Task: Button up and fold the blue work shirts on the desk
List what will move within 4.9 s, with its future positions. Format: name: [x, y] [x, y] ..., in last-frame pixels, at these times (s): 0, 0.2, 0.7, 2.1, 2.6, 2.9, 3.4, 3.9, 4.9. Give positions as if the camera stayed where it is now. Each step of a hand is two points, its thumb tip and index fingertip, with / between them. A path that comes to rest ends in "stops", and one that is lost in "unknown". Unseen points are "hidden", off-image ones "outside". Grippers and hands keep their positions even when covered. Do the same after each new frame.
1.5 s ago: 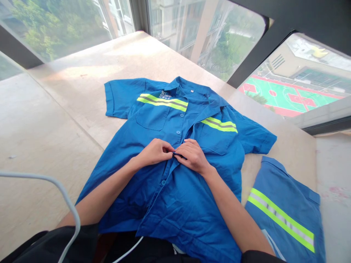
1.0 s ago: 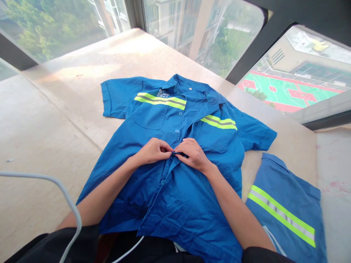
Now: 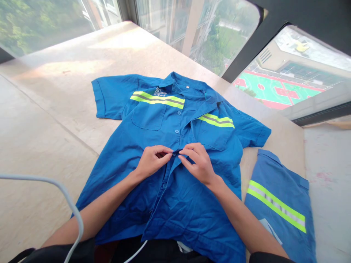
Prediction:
left hand: [172, 154]/[174, 153] [172, 155]/[173, 154] [171, 155]/[174, 153] [174, 148]/[171, 152] [173, 154]/[171, 154] [172, 156]/[168, 160] [169, 160]/[170, 143] [151, 153]/[151, 134] [164, 156]/[162, 144]
right hand: [180, 157]/[179, 154] [176, 163]/[173, 160] [178, 159]/[174, 159] [176, 158]/[175, 160] [177, 154]/[176, 160] [186, 153]/[183, 150] [181, 151]/[179, 138] [182, 152]/[186, 133] [186, 147]/[183, 138]

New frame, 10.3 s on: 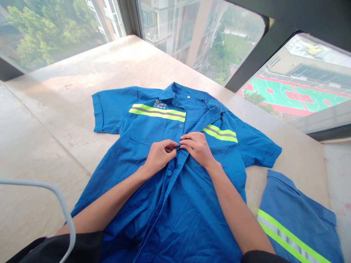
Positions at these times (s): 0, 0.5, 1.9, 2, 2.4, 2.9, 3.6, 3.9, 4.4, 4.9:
left hand: [176, 151]/[179, 146] [178, 150]/[178, 147] [178, 147]/[176, 141] [177, 146]/[176, 140] [176, 146]/[176, 140] [176, 149]/[181, 146] [181, 148]/[176, 143] [181, 146]/[176, 142] [181, 145]/[174, 144] [178, 154]/[179, 145]

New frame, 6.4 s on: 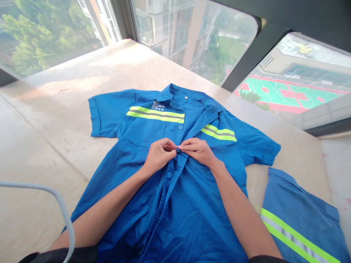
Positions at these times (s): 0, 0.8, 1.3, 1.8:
left hand: [175, 152]/[176, 148] [175, 152]/[176, 146] [178, 148]/[175, 144] [177, 147]/[170, 143]
right hand: [182, 150]/[178, 150] [181, 151]/[182, 156] [178, 149]/[180, 154] [176, 150]/[178, 153]

